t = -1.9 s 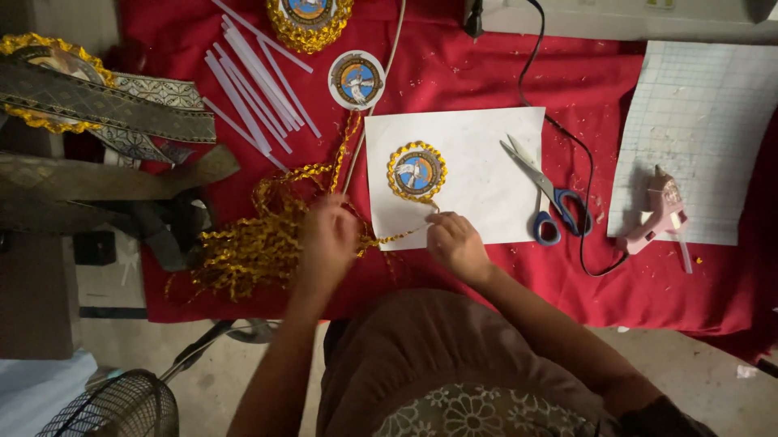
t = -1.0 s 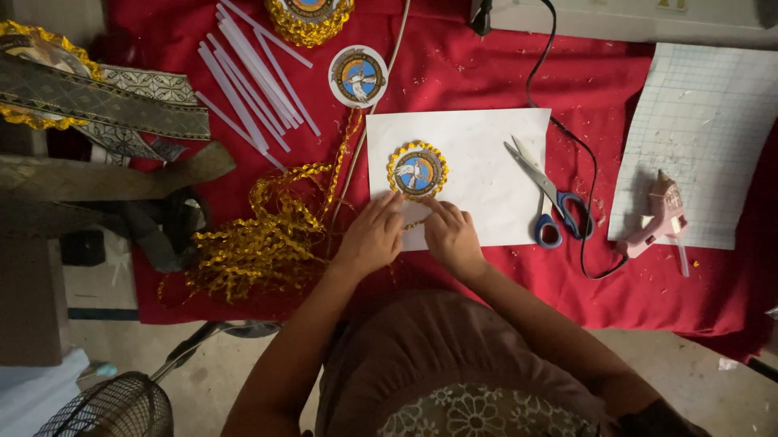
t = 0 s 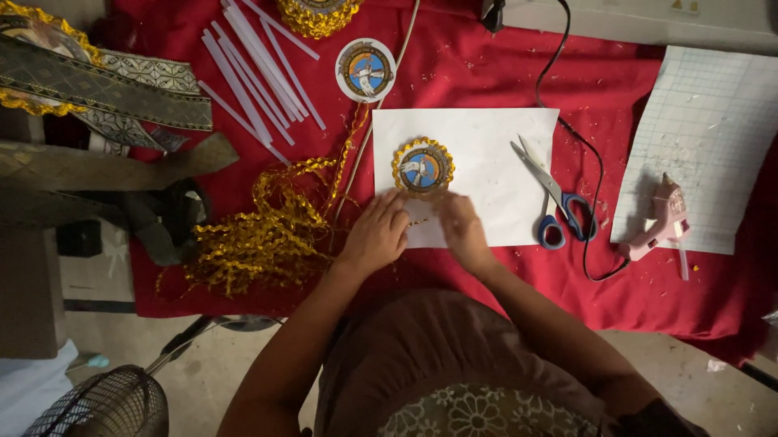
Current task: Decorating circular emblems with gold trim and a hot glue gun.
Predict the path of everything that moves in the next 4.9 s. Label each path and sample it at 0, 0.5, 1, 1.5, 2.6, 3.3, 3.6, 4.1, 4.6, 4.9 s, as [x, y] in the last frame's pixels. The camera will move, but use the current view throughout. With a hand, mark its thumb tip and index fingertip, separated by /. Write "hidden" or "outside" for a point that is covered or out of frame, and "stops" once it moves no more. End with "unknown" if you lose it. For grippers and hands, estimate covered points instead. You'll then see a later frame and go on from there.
round eagle emblem with gold trim: [422, 168] [421, 169] [425, 171] [422, 171] [421, 155] [399, 140] [388, 136] [428, 145] [443, 192] [454, 228]
left hand: [403, 227]/[400, 219] [409, 218]/[404, 204] [407, 220]/[408, 205] [395, 198]/[384, 183] [411, 182]/[408, 177] [386, 173]/[384, 171] [372, 173]/[373, 164] [394, 184]/[389, 166] [390, 190]/[390, 158] [422, 223]/[428, 198]
right hand: [442, 216]/[438, 211] [466, 208]/[460, 198] [439, 224]/[428, 200] [444, 211]/[448, 208] [438, 196]/[447, 188] [483, 175]/[486, 174] [557, 154]/[554, 156] [438, 205]/[428, 201] [544, 166]/[540, 142] [479, 177]/[456, 167]

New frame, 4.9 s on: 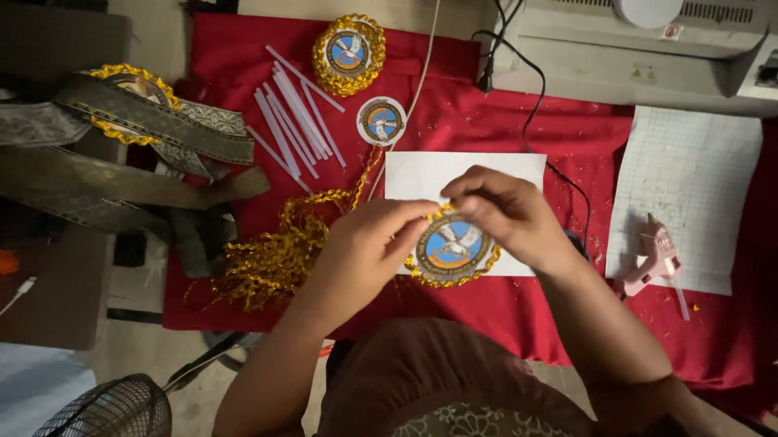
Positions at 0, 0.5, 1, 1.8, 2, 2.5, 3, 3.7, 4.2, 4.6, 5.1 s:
round eagle emblem with gold trim: [452, 244] [454, 237] [454, 241] [473, 232] [463, 236] [450, 237] [463, 270] [456, 264] [453, 261] [435, 217] [450, 215]
left hand: [422, 223]/[427, 203] [414, 233]/[414, 216] [415, 237]/[410, 223] [421, 252]/[418, 233] [418, 261]/[416, 241] [402, 254]/[397, 237] [435, 261]/[426, 232] [352, 284]/[360, 295] [405, 244]/[400, 233] [403, 220]/[380, 192] [422, 232]/[397, 194]
right hand: [471, 197]/[453, 191] [460, 203]/[456, 207] [475, 203]/[467, 206] [456, 238]/[455, 239] [439, 236]/[437, 236] [656, 180]/[633, 189] [491, 242]/[486, 232] [488, 227]/[485, 217] [483, 218]/[476, 206] [471, 187]/[478, 193] [423, 220]/[429, 207]

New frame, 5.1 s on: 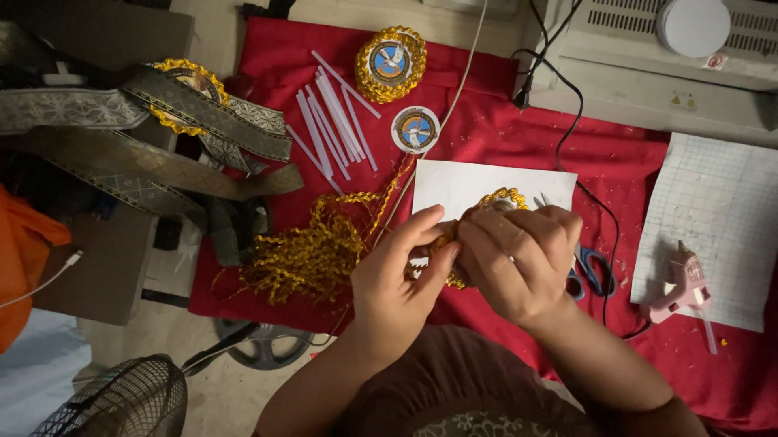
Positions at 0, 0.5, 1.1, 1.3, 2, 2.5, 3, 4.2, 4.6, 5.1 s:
round eagle emblem with gold trim: [484, 233] [469, 233] [477, 242] [474, 248] [468, 233] [485, 200] [480, 206] [486, 203] [496, 207] [509, 206]
left hand: [455, 248]/[436, 209] [425, 235]/[405, 195] [435, 244]/[418, 204] [432, 245]/[415, 204] [427, 238]/[413, 197] [456, 258]/[430, 209] [456, 259]/[432, 203] [457, 253]/[432, 195] [445, 238]/[416, 180] [451, 244]/[431, 186]
right hand: [456, 236]/[466, 223] [759, 194]/[771, 163] [555, 196]/[544, 205] [497, 220]/[505, 199] [537, 188]/[527, 177] [472, 219]/[480, 211] [478, 218]/[485, 210] [478, 216]/[486, 209] [468, 235]/[478, 235] [503, 238]/[497, 221]

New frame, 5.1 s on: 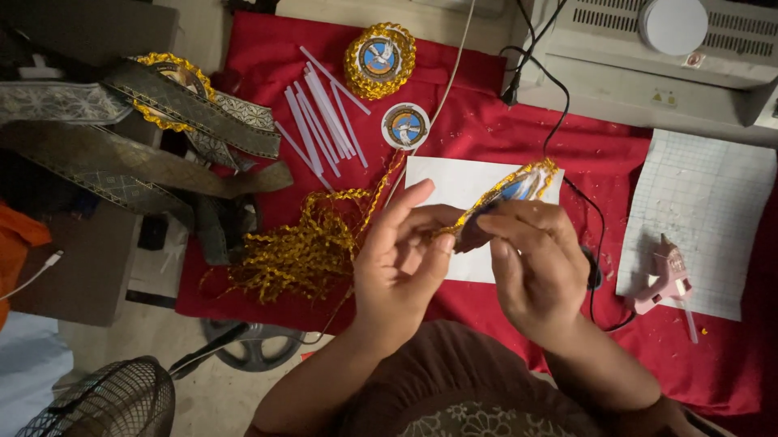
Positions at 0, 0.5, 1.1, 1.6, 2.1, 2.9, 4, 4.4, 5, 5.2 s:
round eagle emblem with gold trim: [502, 203] [493, 185] [487, 185] [477, 177] [487, 182] [494, 199] [481, 195] [485, 196] [479, 200] [481, 201]
left hand: [445, 241]/[425, 183] [453, 243]/[435, 183] [447, 239]/[421, 180] [455, 237]/[429, 182] [459, 233]/[438, 177] [441, 221]/[423, 172] [440, 201]/[432, 173] [471, 225]/[461, 174] [461, 237]/[467, 218] [464, 241]/[470, 222]
right hand: [496, 234]/[490, 217] [463, 227]/[483, 211] [480, 219]/[486, 214] [479, 204]/[482, 197] [481, 202]/[486, 203] [552, 229]/[550, 246] [500, 223]/[499, 221] [509, 228]/[503, 230] [499, 231]/[514, 230] [489, 230]/[493, 226]

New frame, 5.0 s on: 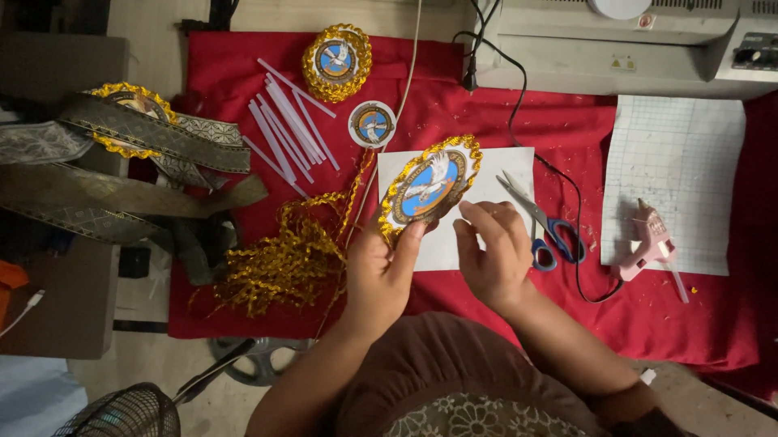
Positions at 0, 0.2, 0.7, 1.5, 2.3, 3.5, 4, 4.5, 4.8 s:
round eagle emblem with gold trim: [430, 188] [433, 189] [406, 176] [463, 217] [431, 190] [423, 191] [424, 217] [441, 225] [445, 230]
left hand: [417, 228]/[422, 208] [422, 231]/[426, 211] [397, 219]/[408, 200] [450, 255]/[436, 205] [420, 232]/[425, 209] [413, 233]/[423, 213] [414, 262]/[426, 238] [432, 285]/[447, 260] [446, 298]/[462, 281]
right hand: [458, 216]/[469, 213] [447, 216]/[447, 211] [569, 168]/[558, 180] [471, 205]/[478, 192] [552, 170]/[541, 184] [503, 197]/[486, 196] [536, 196]/[518, 195] [546, 209]/[543, 191] [563, 213]/[542, 212]

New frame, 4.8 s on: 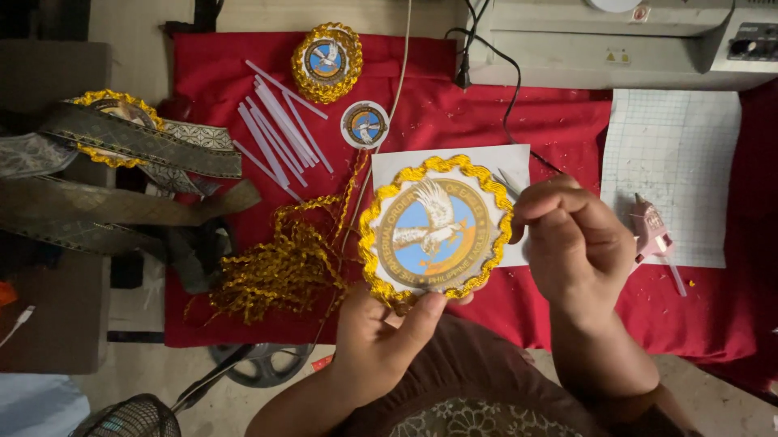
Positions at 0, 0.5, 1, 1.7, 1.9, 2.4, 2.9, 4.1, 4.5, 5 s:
round eagle emblem with gold trim: [435, 231] [462, 221] [505, 248] [564, 289] [566, 293] [575, 287] [542, 266] [530, 261] [531, 265] [519, 256]
left hand: [439, 300]/[454, 282] [456, 283]/[469, 274] [461, 263]/[490, 236] [544, 293]/[572, 243] [559, 301]/[586, 249] [570, 296]/[596, 242] [528, 259]/[551, 215] [499, 258]/[525, 202] [513, 279]/[529, 214] [503, 267]/[520, 209]
right hand: [552, 211]/[531, 210] [549, 220]/[543, 207] [584, 221]/[574, 212] [651, 277]/[660, 270] [617, 262]/[650, 257] [598, 252]/[635, 249] [692, 246]/[673, 254] [615, 232]/[639, 230] [590, 214]/[607, 213] [580, 208]/[610, 204]

